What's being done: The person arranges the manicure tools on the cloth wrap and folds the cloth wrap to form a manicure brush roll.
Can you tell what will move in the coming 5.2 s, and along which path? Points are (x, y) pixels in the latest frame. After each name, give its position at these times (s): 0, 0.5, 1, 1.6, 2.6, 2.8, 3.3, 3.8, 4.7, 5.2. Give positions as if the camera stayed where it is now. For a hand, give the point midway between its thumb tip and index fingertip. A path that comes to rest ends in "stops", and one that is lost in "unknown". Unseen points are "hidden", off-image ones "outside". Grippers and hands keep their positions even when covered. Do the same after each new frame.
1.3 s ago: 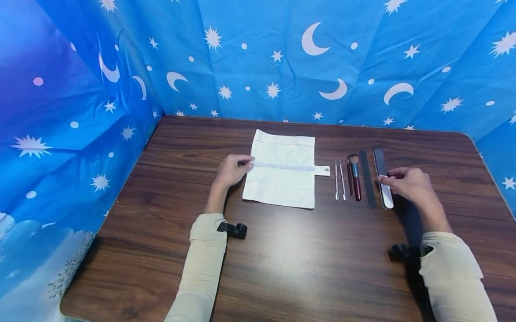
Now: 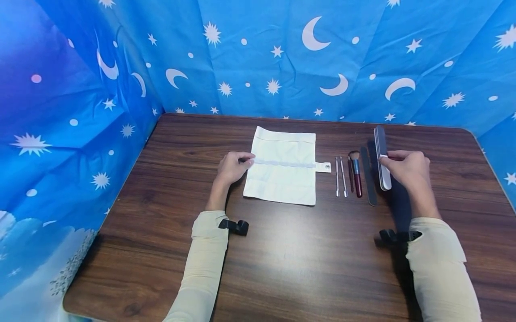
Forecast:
gray and white nail buffer: (383, 157) (366, 147) (344, 140) (300, 133) (278, 132) (276, 133) (274, 135) (272, 138) (266, 144) (264, 144)
right hand: (388, 155) (368, 145) (344, 137) (304, 133) (281, 135) (279, 136) (277, 137) (274, 142) (270, 144) (272, 129)

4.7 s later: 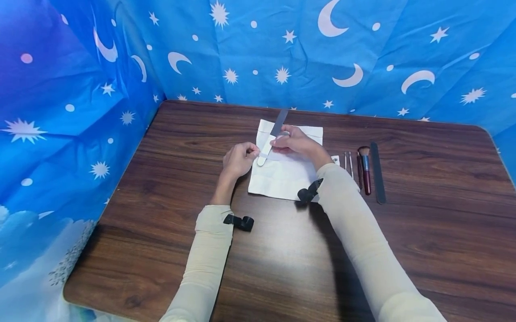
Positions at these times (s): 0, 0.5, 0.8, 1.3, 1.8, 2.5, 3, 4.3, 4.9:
gray and white nail buffer: (272, 137) (271, 136) (272, 138) (266, 151) (263, 156) stops
black nail file: (377, 172) (377, 172) (377, 172) (377, 172) (377, 172) (377, 172) (377, 172) (382, 167) (386, 151)
left hand: (262, 151) (262, 152) (263, 152) (263, 152) (262, 152) (272, 151) (277, 157) stops
right hand: (277, 137) (280, 121) (280, 125) (276, 143) (275, 149) (298, 145) (362, 136) (386, 163) (388, 143)

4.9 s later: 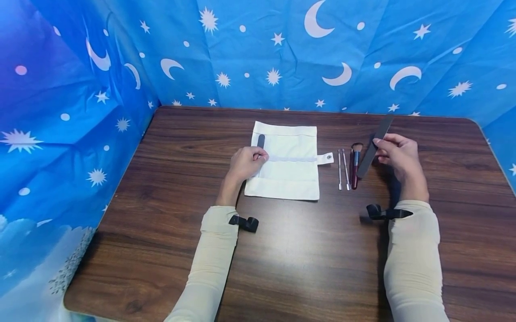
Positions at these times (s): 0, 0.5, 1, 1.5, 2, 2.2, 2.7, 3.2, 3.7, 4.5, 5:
black nail file: (375, 147) (338, 135) (296, 129) (288, 131) (276, 145) (275, 150) (275, 149) (274, 154) (274, 154) (273, 159) (274, 159)
left hand: (270, 157) (270, 156) (271, 156) (270, 156) (270, 156) (270, 156) (270, 156) (270, 156) (270, 156) (270, 156) (286, 155)
right hand: (378, 139) (340, 129) (302, 129) (293, 134) (282, 147) (281, 150) (281, 133) (284, 137) (284, 140) (282, 147) (313, 144)

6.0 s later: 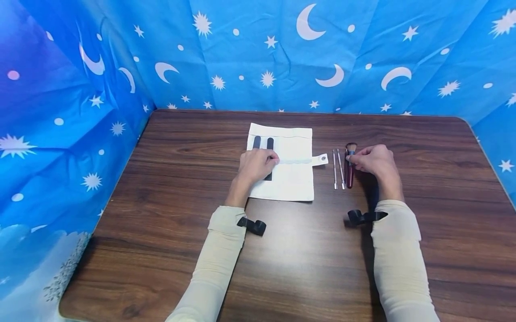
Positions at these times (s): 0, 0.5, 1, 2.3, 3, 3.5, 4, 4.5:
large brush with red handle: (351, 165) (354, 162) (352, 143) (290, 139) (285, 144) (281, 160) stops
right hand: (355, 159) (357, 154) (354, 134) (293, 137) (291, 132) (289, 150) (288, 158) (294, 154)

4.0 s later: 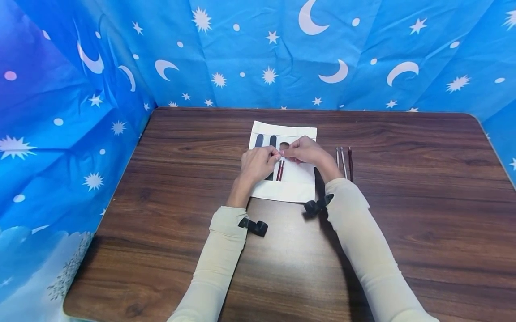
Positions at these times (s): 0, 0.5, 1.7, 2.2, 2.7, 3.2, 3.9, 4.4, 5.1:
thin red nail brush: (351, 165) (351, 165) (351, 165) (352, 165) (351, 164) (353, 155) (316, 137) (297, 141) (296, 145)
left hand: (283, 157) (282, 158) (292, 158) stops
right hand: (290, 156) (296, 153) (341, 139) (356, 154) (353, 155) (353, 144) (321, 124) (304, 129) (301, 132)

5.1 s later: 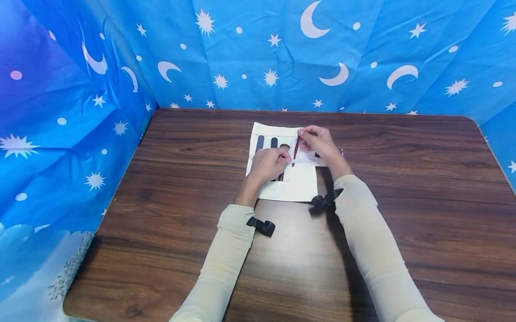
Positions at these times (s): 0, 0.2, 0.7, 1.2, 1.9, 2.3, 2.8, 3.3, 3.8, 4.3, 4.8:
thin red nail brush: (297, 147) (295, 153) (294, 166) stops
metal cuticle pusher: (347, 169) (347, 169) (347, 169) (347, 169) (347, 169) (349, 169) (350, 166) (350, 152) (321, 131) (306, 141) (305, 143)
right hand: (302, 134) (301, 140) (300, 155) (317, 144) (351, 153) (349, 161) (348, 157) (348, 144) (322, 121) (310, 134) (308, 133)

